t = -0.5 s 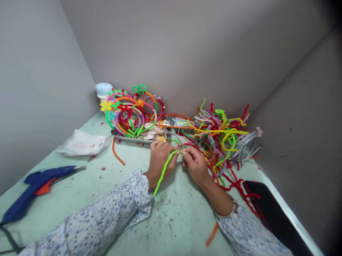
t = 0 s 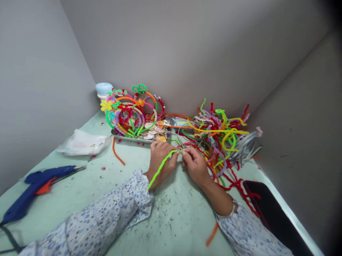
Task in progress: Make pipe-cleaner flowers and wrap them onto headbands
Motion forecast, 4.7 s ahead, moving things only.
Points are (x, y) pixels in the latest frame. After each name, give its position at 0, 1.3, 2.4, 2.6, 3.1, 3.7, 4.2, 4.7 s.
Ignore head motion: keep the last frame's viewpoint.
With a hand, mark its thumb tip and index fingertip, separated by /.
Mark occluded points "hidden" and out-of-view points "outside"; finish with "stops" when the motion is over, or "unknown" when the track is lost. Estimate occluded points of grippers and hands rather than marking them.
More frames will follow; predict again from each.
lime green pipe cleaner: (161, 166) (167, 159) (162, 143) (160, 139) (161, 141) (179, 150) stops

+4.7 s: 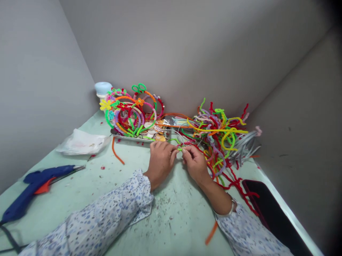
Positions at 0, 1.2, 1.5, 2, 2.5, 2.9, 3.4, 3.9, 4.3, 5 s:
lime green pipe cleaner: (178, 149) (178, 150) (179, 150) (180, 151) (182, 149) (184, 148) (185, 149) (185, 147) (169, 152) (149, 153)
thin silver wire headband: (174, 132) (173, 131) (174, 131) (174, 132) (177, 132) (177, 135) (176, 138) (177, 133) stops
right hand: (184, 151)/(182, 152) (184, 150)/(182, 153) (185, 150)/(182, 152) (185, 149)/(182, 152) (188, 148)/(185, 150) (193, 145)/(190, 147) (193, 145)/(190, 148) (192, 145)/(189, 148) (183, 149)/(181, 151) (181, 153)/(179, 153)

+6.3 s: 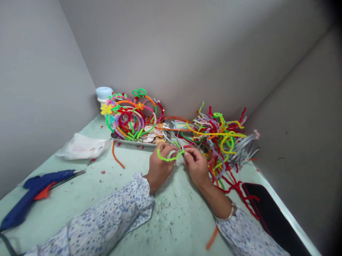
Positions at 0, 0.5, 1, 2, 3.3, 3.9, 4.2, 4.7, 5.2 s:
lime green pipe cleaner: (169, 159) (165, 166) (165, 150) (166, 140) (169, 141) (171, 139) stops
left hand: (176, 154)/(178, 149) (177, 155)/(180, 151) (176, 154)/(178, 151) (178, 156)/(177, 157) (176, 154)/(175, 159) (176, 156)/(175, 153) (178, 156)/(179, 155) stops
right hand: (186, 153)/(184, 152) (184, 155)/(182, 154) (183, 155)/(181, 155) (182, 155)/(180, 155) (181, 157)/(179, 157) (183, 154)/(182, 155) stops

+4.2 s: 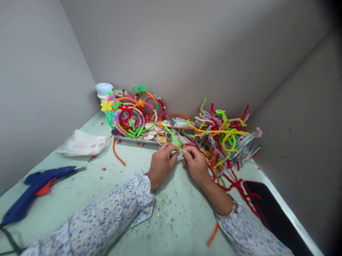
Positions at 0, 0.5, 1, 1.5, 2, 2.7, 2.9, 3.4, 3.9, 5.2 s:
thin silver wire headband: (175, 133) (175, 133) (175, 132) (174, 132) (173, 132) (170, 131) (170, 131) (171, 131) (169, 131) (168, 131)

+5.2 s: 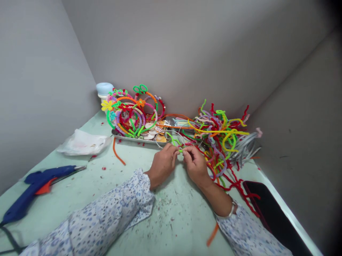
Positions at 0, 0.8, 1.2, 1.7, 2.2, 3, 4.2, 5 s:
lime green pipe cleaner: (173, 141) (174, 142) (175, 143) (184, 150) (178, 167) (174, 167) (169, 163) (165, 146)
thin silver wire headband: (168, 131) (169, 131) (170, 131) (179, 132) (174, 134) (176, 135) (173, 135) (173, 132)
left hand: (178, 152)/(180, 154) (176, 152)/(179, 155) (177, 153)/(182, 154) (177, 152)/(179, 145) (186, 162)/(188, 157) (179, 152)/(182, 145) (180, 153)/(181, 151) (180, 152)/(180, 152)
right hand: (185, 152)/(182, 152) (185, 152)/(183, 152) (186, 152)/(184, 152) (199, 145)/(196, 148) (192, 148)/(190, 149) (188, 150)/(186, 152) (185, 152)/(182, 151) (184, 153)/(181, 151)

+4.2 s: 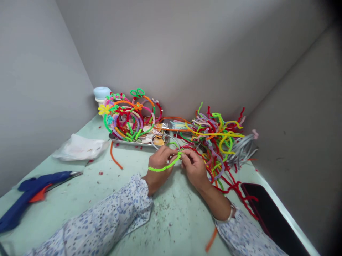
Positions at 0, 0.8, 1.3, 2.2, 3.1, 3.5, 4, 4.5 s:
lime green pipe cleaner: (166, 167) (162, 149) (162, 148) (164, 144) (164, 143) (166, 143) (165, 141) (165, 140)

